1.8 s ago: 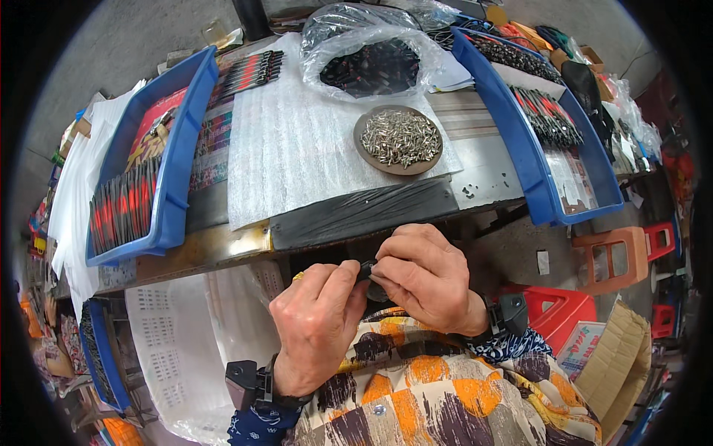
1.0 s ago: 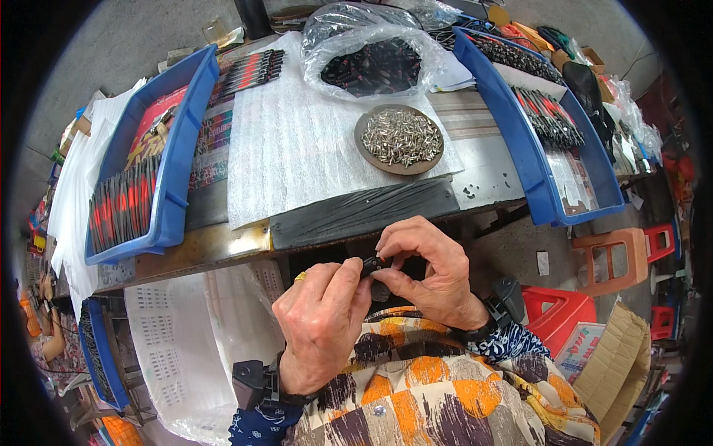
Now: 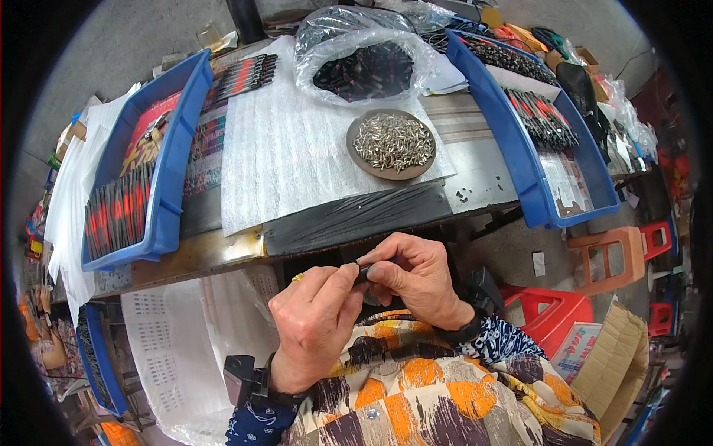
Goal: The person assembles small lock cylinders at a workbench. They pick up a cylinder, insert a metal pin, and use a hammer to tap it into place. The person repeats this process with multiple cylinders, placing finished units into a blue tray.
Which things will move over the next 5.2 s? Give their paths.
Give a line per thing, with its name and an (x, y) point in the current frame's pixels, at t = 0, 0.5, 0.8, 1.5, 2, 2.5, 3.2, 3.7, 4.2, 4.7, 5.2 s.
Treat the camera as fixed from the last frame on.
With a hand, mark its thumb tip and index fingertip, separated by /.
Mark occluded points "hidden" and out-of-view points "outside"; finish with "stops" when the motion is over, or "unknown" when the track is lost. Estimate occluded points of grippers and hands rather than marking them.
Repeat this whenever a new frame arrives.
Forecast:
black and red drawing compass: (361, 274) (361, 278) (364, 280) (358, 270) (355, 256) (357, 255) (360, 266) (358, 264) (230, 206) (231, 131) (238, 109)
left hand: (354, 290)/(352, 268) (355, 291)/(355, 272) (354, 288)/(357, 272) (348, 277)/(350, 263) (344, 267)/(346, 251) (350, 261)/(350, 246) (349, 272)/(352, 257) (351, 275)/(353, 255) (237, 211)/(221, 196) (228, 141)/(229, 123) (233, 116)/(236, 103)
right hand: (369, 267)/(362, 261) (365, 270)/(363, 271) (364, 268)/(366, 272) (363, 258)/(359, 263) (360, 243)/(359, 251) (369, 241)/(362, 246) (363, 252)/(362, 257) (362, 252)/(359, 251) (407, 221)/(400, 210) (432, 204)/(426, 199) (435, 213)/(429, 204)

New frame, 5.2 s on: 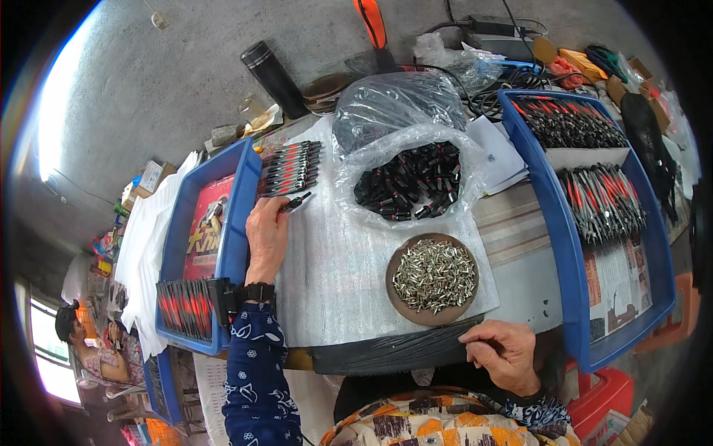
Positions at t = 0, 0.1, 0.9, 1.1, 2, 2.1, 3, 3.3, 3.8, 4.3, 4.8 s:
grey and red compass leg: hidden hidden hidden hidden hidden hidden hidden (202, 324) (232, 330) (247, 330) (265, 347)
left hand: (285, 214)/(286, 201) (288, 211)/(289, 197) (294, 232)/(296, 219) (265, 278)/(264, 268) (206, 296)/(203, 296) (203, 293)/(199, 296) (189, 294)/(180, 288) (203, 315)/(198, 310) (244, 324)/(234, 319) (260, 323)/(249, 315) (278, 346)/(270, 338)
right hand: (468, 346)/(463, 337) (467, 346)/(463, 337) (479, 336)/(472, 330) (484, 328)/(478, 324) (492, 353)/(496, 343) (512, 353)/(516, 343) (589, 154)/(591, 149) (559, 99)/(561, 99) (538, 91)/(535, 85) (529, 86)/(530, 86) (533, 75)/(523, 45)

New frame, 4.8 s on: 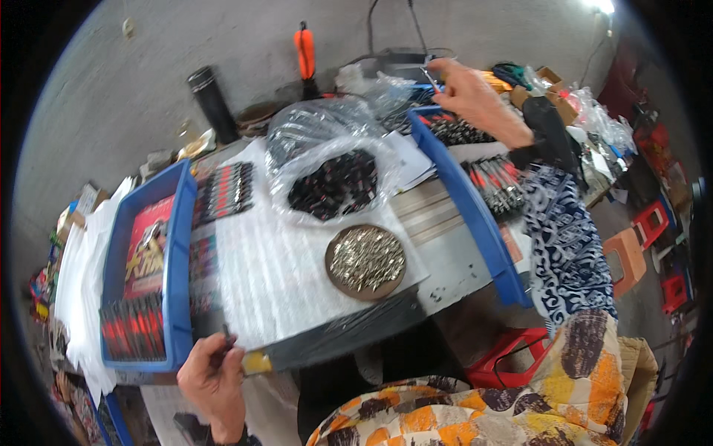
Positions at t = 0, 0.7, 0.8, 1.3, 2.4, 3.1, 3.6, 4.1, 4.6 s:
grey and red compass leg: (223, 350) (296, 378) (301, 378) (316, 389) (329, 387) (331, 389) (315, 380) (255, 382) (207, 429)
grey and red compass leg: (432, 80) (422, 316) (388, 353) (355, 374) (338, 385) (339, 387) (323, 378) (261, 379) (213, 426)
left hand: (236, 348)/(226, 340) (301, 374)/(294, 363) (307, 373)/(300, 365) (319, 385)/(314, 370) (326, 383)/(325, 371) (327, 384)/(328, 378) (309, 369)/(307, 366) (244, 373)/(243, 369) (199, 425)/(188, 416)
right hand: (436, 91)/(430, 69) (410, 331)/(397, 323) (377, 364)/(375, 360) (349, 381)/(342, 368) (334, 395)/(312, 354) (334, 399)/(312, 357) (314, 386)/(291, 347) (261, 394)/(224, 358) (216, 436)/(169, 399)

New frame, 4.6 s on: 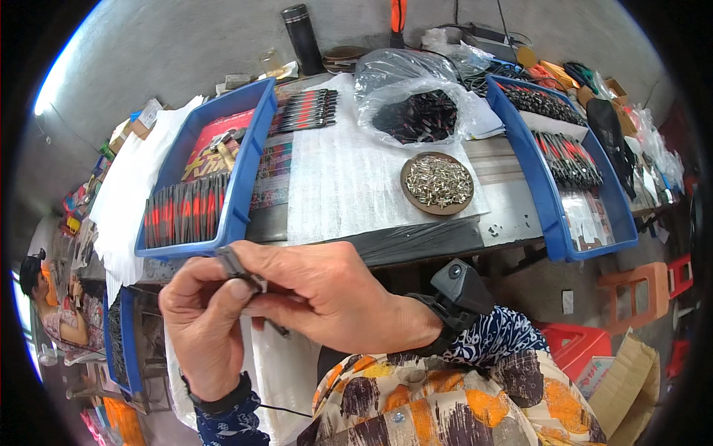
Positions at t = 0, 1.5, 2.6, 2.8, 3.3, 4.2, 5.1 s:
grey and red compass leg: (247, 290) (421, 215) (381, 176) (380, 185) (381, 195) (389, 271) (359, 247)
grey and red compass leg: (256, 287) (428, 218) (391, 178) (389, 186) (387, 196) (394, 275) (362, 250)
left hand: (240, 282)/(231, 271) (319, 149)/(325, 152) (387, 177)/(389, 174) (388, 184)/(388, 180) (385, 204)/(379, 196) (394, 260)/(401, 259) (376, 245)/(371, 233)
right hand: (252, 304)/(221, 240) (454, 181)/(436, 173) (401, 125)/(378, 123) (397, 138)/(378, 135) (390, 182)/(383, 175) (411, 248)/(404, 236) (416, 150)/(417, 143)

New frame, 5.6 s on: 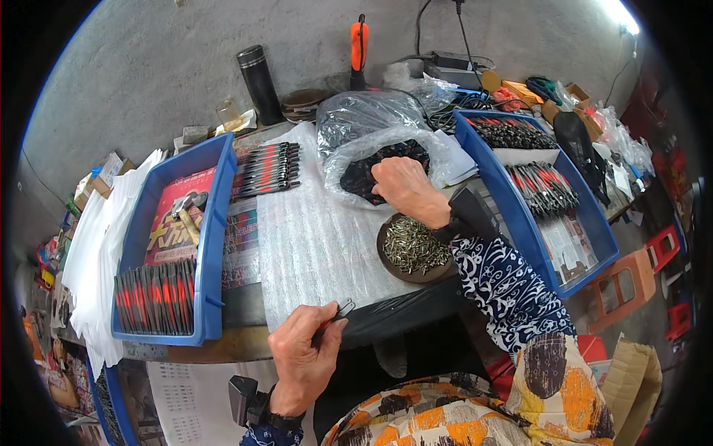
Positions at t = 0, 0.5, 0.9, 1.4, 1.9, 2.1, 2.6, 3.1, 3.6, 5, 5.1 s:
grey and red compass leg: (329, 322) (335, 339) (362, 369) (369, 377) (368, 387) (369, 394) (378, 404) (380, 407) (379, 394) (341, 373) (342, 372)
grey and red compass leg: (332, 323) (338, 341) (365, 371) (372, 379) (370, 389) (371, 396) (379, 406) (382, 408) (381, 396) (343, 374) (344, 374)
black plastic compass head: hidden (384, 202) (414, 328) (408, 350) (395, 368) (396, 377) (401, 390) (403, 392) (402, 378) (363, 351) (363, 352)
left hand: (340, 318)/(333, 310) (348, 337)/(341, 324) (375, 364)/(369, 352) (382, 375)/(378, 361) (383, 380)/(381, 372) (385, 389)/(381, 381) (390, 399)/(388, 389) (392, 399)/(392, 389) (391, 387)/(391, 373) (354, 363)/(346, 352) (353, 365)/(347, 355)
right hand: (376, 189)/(384, 182) (385, 216)/(383, 201) (416, 334)/(411, 318) (415, 352)/(405, 336) (401, 369)/(391, 358) (404, 381)/(396, 365) (406, 394)/(401, 380) (410, 396)/(404, 385) (409, 384)/(402, 371) (427, 281)/(429, 270) (427, 280)/(430, 271)

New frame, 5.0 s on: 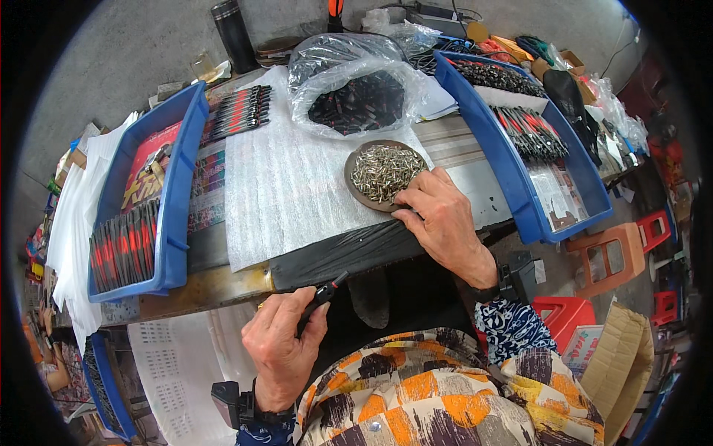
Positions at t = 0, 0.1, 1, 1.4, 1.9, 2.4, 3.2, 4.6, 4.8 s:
grey and red compass leg: (305, 314) (306, 314) (336, 329) (342, 327) (347, 323) hidden hidden (312, 311) (315, 314)
grey and red compass leg: (308, 317) (309, 317) (338, 331) (344, 328) (348, 324) hidden hidden (314, 313) (317, 316)
black plastic compass head: (329, 290) (329, 291) (355, 309) (355, 309) (355, 313) (362, 311) (362, 304) (333, 289) (337, 293)
left hand: (319, 303)/(310, 291) (319, 307)/(310, 293) (347, 326)/(342, 309) (349, 324)/(345, 309) (348, 325)/(345, 306) (354, 320)/(353, 302) (355, 314)/(353, 296) (323, 302)/(316, 290) (329, 308)/(320, 294)
right hand: (401, 216)/(403, 202) (401, 215)/(404, 203) (363, 302)/(366, 290) (364, 305)/(367, 293) (364, 311)/(365, 300) (367, 304)/(368, 294) (361, 296)/(361, 298) (397, 209)/(400, 202) (392, 217)/(396, 210)

